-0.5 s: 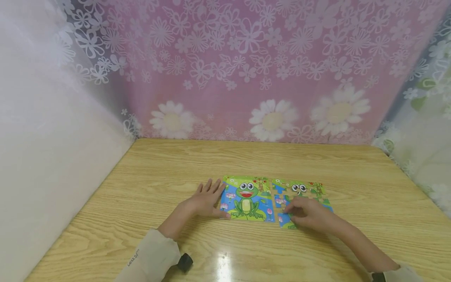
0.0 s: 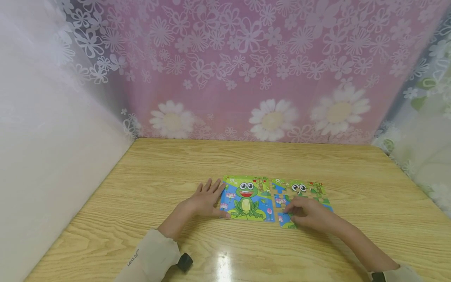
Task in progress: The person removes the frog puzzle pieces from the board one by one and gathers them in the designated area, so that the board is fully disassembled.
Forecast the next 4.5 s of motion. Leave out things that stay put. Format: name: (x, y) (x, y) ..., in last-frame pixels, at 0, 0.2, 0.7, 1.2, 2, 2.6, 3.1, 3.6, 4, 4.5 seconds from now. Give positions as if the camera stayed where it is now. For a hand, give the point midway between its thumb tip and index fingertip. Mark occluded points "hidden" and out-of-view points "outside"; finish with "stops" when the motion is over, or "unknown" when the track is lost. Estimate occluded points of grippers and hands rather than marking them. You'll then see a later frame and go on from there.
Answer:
right hand: (292, 215) (292, 215) (292, 215) (291, 214) (258, 206) stops

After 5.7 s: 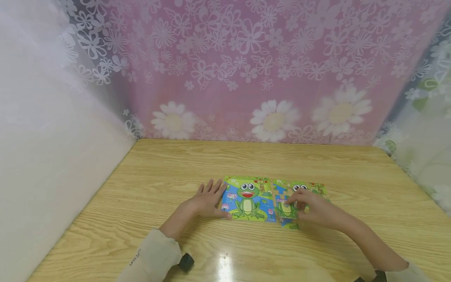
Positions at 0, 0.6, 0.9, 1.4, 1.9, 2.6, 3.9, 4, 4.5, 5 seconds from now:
frog belly puzzle piece: (287, 210) (307, 217) (309, 220) (309, 221) stops
right hand: (296, 209) (317, 216) (319, 219) (319, 221) (319, 221) (292, 209) (268, 210) stops

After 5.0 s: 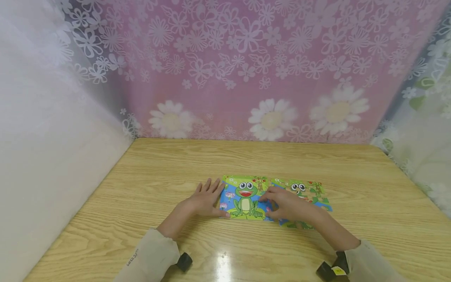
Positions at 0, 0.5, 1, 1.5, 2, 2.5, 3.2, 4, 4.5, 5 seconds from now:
blue corner puzzle piece with lily pad edge: (264, 211) (263, 208) (279, 206) (306, 210) (326, 215) (330, 222) stops
right hand: (266, 207) (267, 206) (284, 204) (308, 209) (329, 215) (335, 222) stops

